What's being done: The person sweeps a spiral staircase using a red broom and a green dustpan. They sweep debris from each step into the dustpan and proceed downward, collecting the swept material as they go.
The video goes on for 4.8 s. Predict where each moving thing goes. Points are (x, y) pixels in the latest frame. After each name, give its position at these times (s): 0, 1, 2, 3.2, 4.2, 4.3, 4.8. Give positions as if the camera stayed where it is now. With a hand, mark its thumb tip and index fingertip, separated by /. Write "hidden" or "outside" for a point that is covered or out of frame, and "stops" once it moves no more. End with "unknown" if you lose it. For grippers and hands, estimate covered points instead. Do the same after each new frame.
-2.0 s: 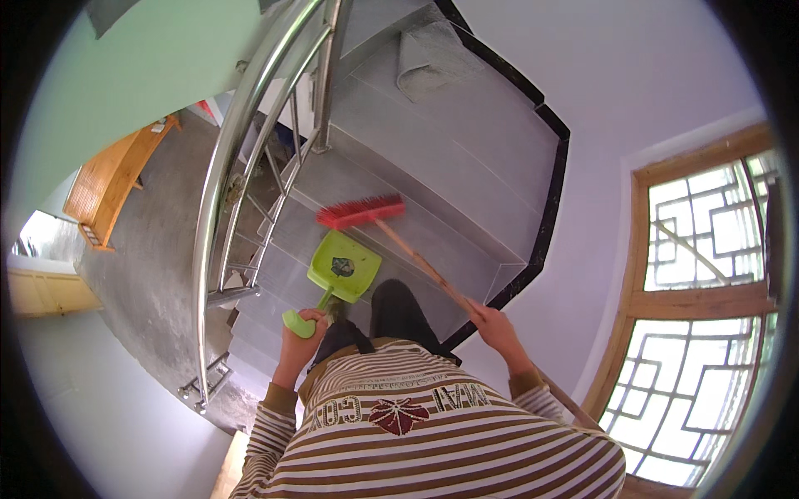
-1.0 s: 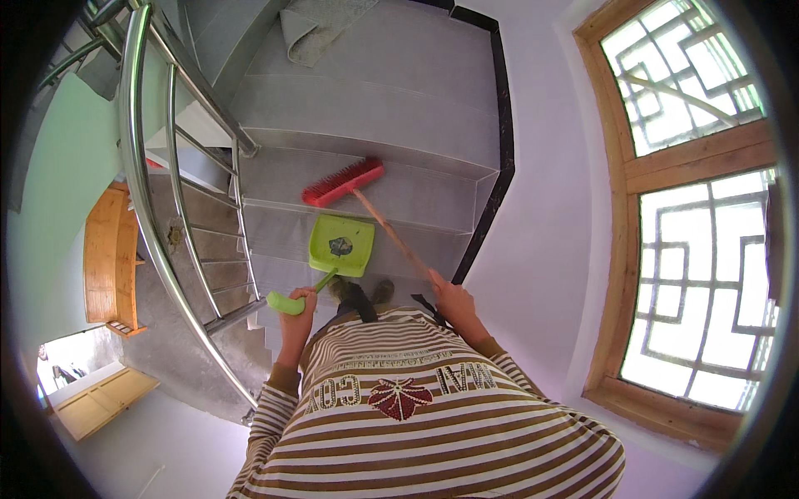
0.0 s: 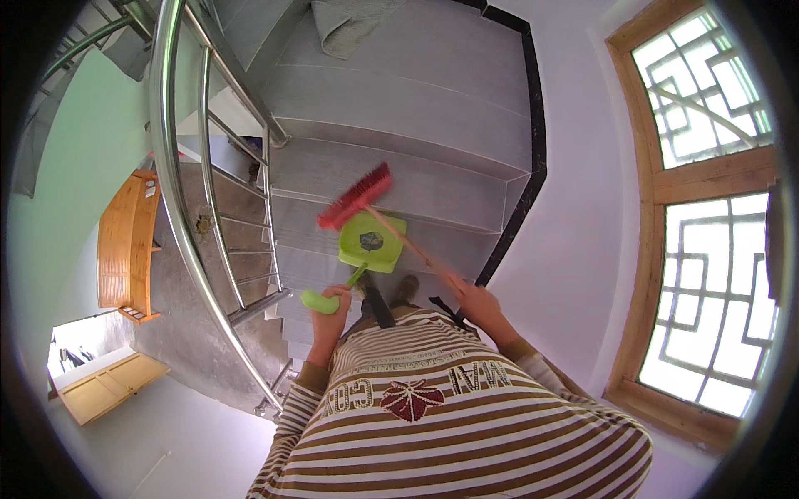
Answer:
red broom with wooden handle: (357, 198) (351, 178) (419, 228) (473, 194) (481, 195) (456, 205) (442, 196)
green long-handled dustpan: (372, 242) (373, 243) (396, 247) (433, 254) (419, 252) (413, 250) (406, 249)
left hand: (348, 295)/(347, 296) (360, 291)/(357, 293) (379, 293)/(377, 295) (393, 288)/(391, 290) (381, 296)/(379, 299) (378, 297)/(376, 298) (371, 294)/(368, 295)
right hand: (456, 295)/(451, 275) (434, 259)/(424, 234) (500, 335)/(497, 313) (518, 324)/(522, 305) (517, 297)/(519, 281) (509, 313)/(509, 296) (514, 320)/(515, 302)

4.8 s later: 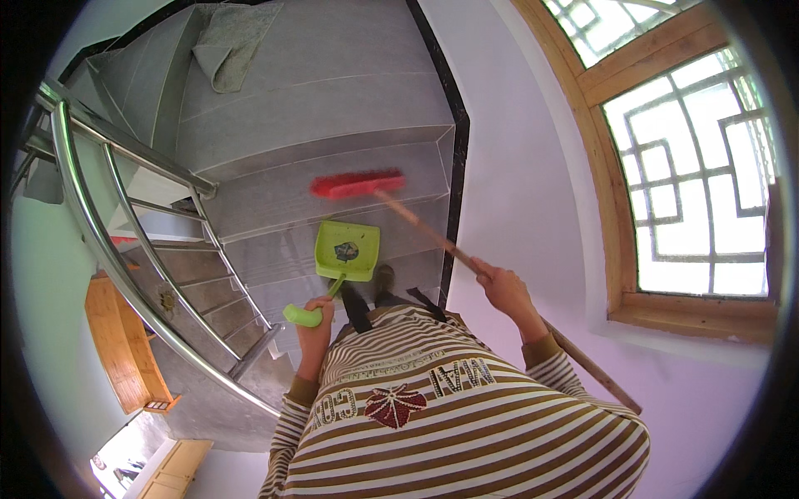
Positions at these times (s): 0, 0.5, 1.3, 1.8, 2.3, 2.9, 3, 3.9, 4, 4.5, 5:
red broom with wooden handle: (361, 186) (355, 219) (394, 214) (280, 221) (220, 244) (285, 224) (293, 243) (278, 263) (266, 287) (252, 301) (242, 283)
green long-handled dustpan: (347, 251) (343, 253) (341, 253) (310, 267) (286, 291) (280, 286) (283, 286) (285, 302) (286, 305) (288, 342) (295, 380)
left hand: (330, 306)/(329, 308) (327, 306)/(327, 308) (328, 305)/(328, 307) (314, 319)/(313, 320) (299, 349)/(299, 349) (292, 338)/(293, 340) (292, 336)/(293, 337) (306, 345)/(307, 344) (305, 347)/(307, 347) (324, 398)/(325, 398) (333, 433)/(334, 431)
right hand: (481, 279)/(476, 260) (480, 299)/(474, 282) (493, 301)/(490, 286) (443, 289)/(432, 268) (339, 228)/(322, 220) (404, 251)/(396, 240) (423, 267)/(411, 254) (429, 250)/(414, 236) (426, 257)/(409, 244) (347, 245)/(333, 243) (301, 230)/(291, 233)

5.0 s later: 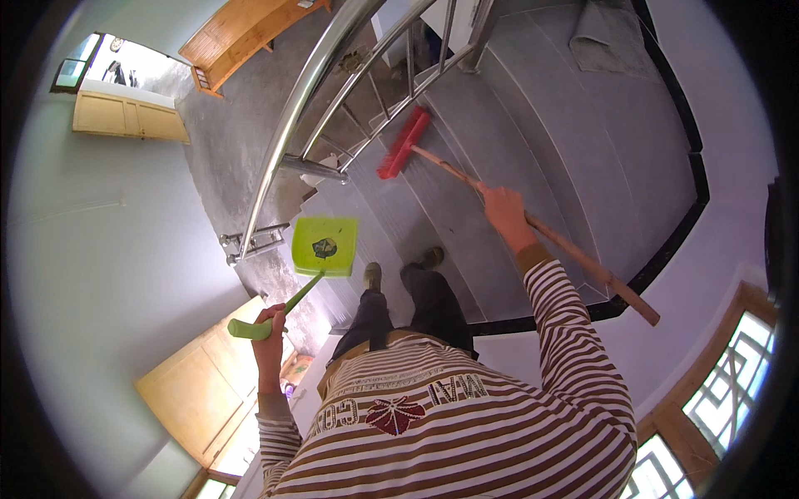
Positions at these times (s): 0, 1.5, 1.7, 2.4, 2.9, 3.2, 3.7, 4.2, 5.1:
red broom with wooden handle: (404, 143) (425, 207) (440, 233) (458, 280) (485, 301) (494, 297) (430, 279) (466, 257) (457, 278)
green long-handled dustpan: (325, 247) (384, 256) (388, 264) (405, 284) (406, 285) (405, 284) (401, 282) stops
left hand: (281, 314)/(284, 312) (343, 268)/(342, 268) (348, 272)/(347, 272) (362, 279)/(361, 279) stops
right hand: (489, 195)/(481, 183) (434, 327)/(445, 314) (431, 338)/(442, 328) (421, 372)/(434, 363) (429, 380)/(442, 376) (433, 378)/(446, 374) (390, 381)/(402, 373) (422, 348)/(436, 341) (411, 364)/(422, 358)

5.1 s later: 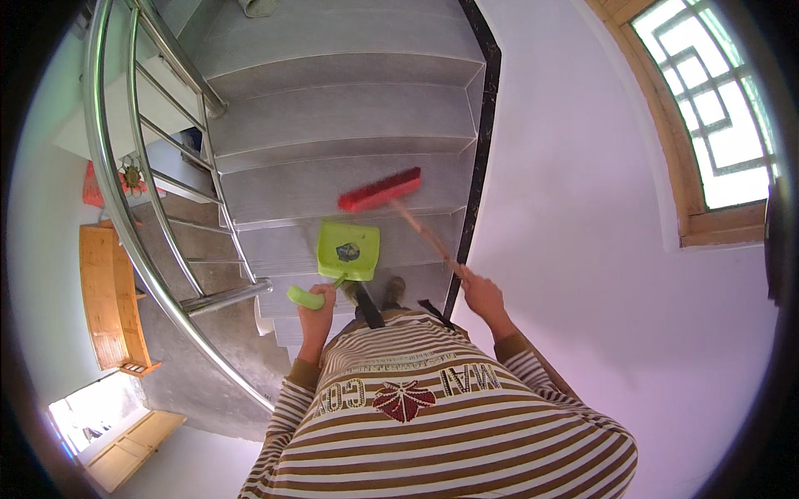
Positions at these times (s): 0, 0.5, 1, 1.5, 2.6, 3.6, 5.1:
red broom with wooden handle: (381, 191) (315, 202) (331, 246) (349, 193) (379, 221) (401, 217) (289, 242)
green long-handled dustpan: (348, 251) (348, 250) (346, 255) (351, 248) (354, 247) (365, 247) (305, 285)
left hand: (329, 291)/(330, 291) (329, 291)/(330, 292) (332, 293)/(332, 295) (330, 293)/(331, 296) (331, 296)/(331, 299) (328, 291)/(329, 294) (320, 322)/(319, 323)
right hand: (463, 286)/(462, 271) (436, 287)/(431, 270) (456, 324)/(451, 307) (440, 284)/(436, 265) (462, 325)/(458, 304) (489, 336)/(489, 320) (447, 293)/(442, 278)

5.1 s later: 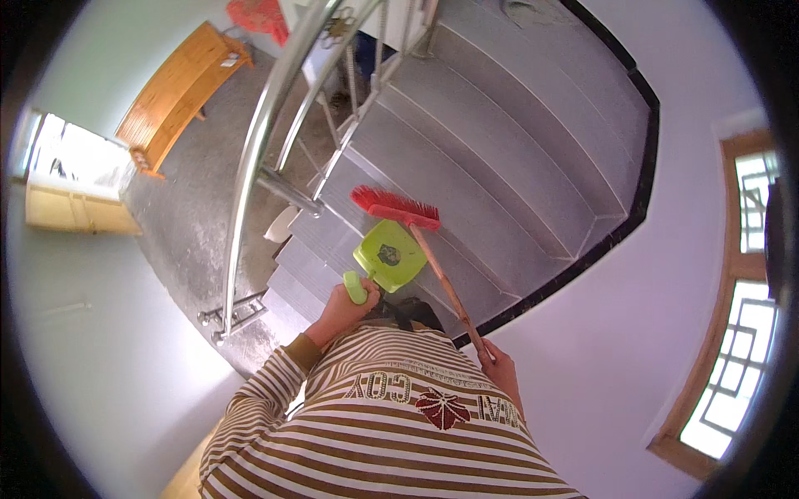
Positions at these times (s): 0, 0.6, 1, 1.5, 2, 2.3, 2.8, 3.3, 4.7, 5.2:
red broom with wooden handle: (397, 208) (320, 224) (314, 213) (326, 214) (329, 222) (320, 241) (301, 238) (324, 230) (369, 246) (416, 282)
green long-handled dustpan: (390, 256) (316, 288) (299, 306) (273, 316) (264, 318) (264, 325) (265, 328) (268, 316) (358, 306) (364, 305)
left hand: (375, 294)/(372, 293) (324, 339)/(321, 336) (298, 361)/(299, 362) (278, 341)/(278, 341) (275, 332)/(275, 332) (272, 345)/(273, 345) (273, 352)/(274, 351) (273, 348)/(273, 348) (319, 331)/(318, 332) (326, 326)/(325, 325)
right hand: (478, 354)/(483, 340) (447, 266)/(442, 254) (423, 235)/(416, 225) (414, 234)/(414, 228) (413, 257)/(420, 250) (404, 278)/(404, 267) (389, 274)/(391, 263) (407, 272)/(406, 266) (402, 344)/(406, 332) (410, 377)/(418, 367)

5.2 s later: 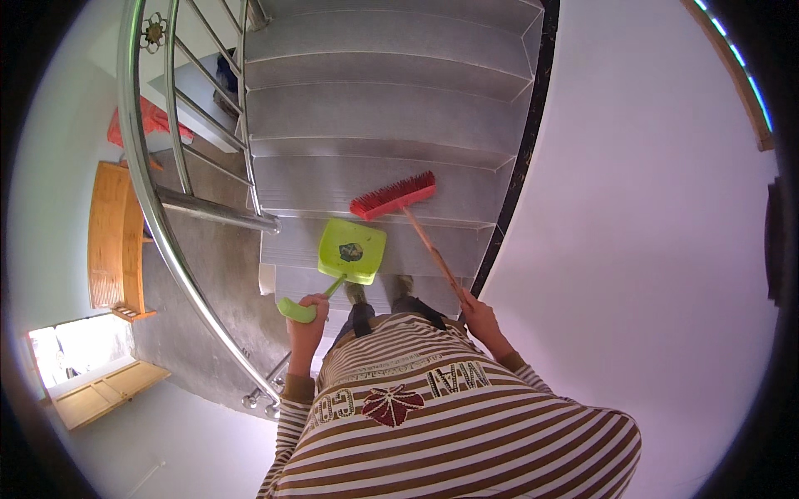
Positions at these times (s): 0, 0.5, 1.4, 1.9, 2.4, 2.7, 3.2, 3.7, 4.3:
red broom with wooden handle: (395, 197) (414, 193) (458, 182) (439, 199) (443, 197) (378, 245) (402, 178) (325, 227) (338, 239)
green long-handled dustpan: (351, 252) (357, 259) (378, 266) (381, 267) (377, 264) (369, 267) (354, 258) (336, 256) (345, 253)
left hand: (325, 303)/(325, 303) (325, 305)/(325, 306) (328, 302)/(328, 304) (332, 298)/(333, 300) (335, 295)/(337, 295) (339, 294)/(341, 296) (327, 296)/(328, 296) (317, 295)/(317, 296) (319, 301)/(321, 302)
right hand: (463, 302)/(464, 287) (456, 297)/(461, 283) (473, 298)/(478, 286) (461, 322)/(468, 306) (459, 298)/(465, 282) (454, 351)/(454, 331) (441, 270)/(443, 256) (432, 323)/(429, 299) (422, 326)/(418, 306)

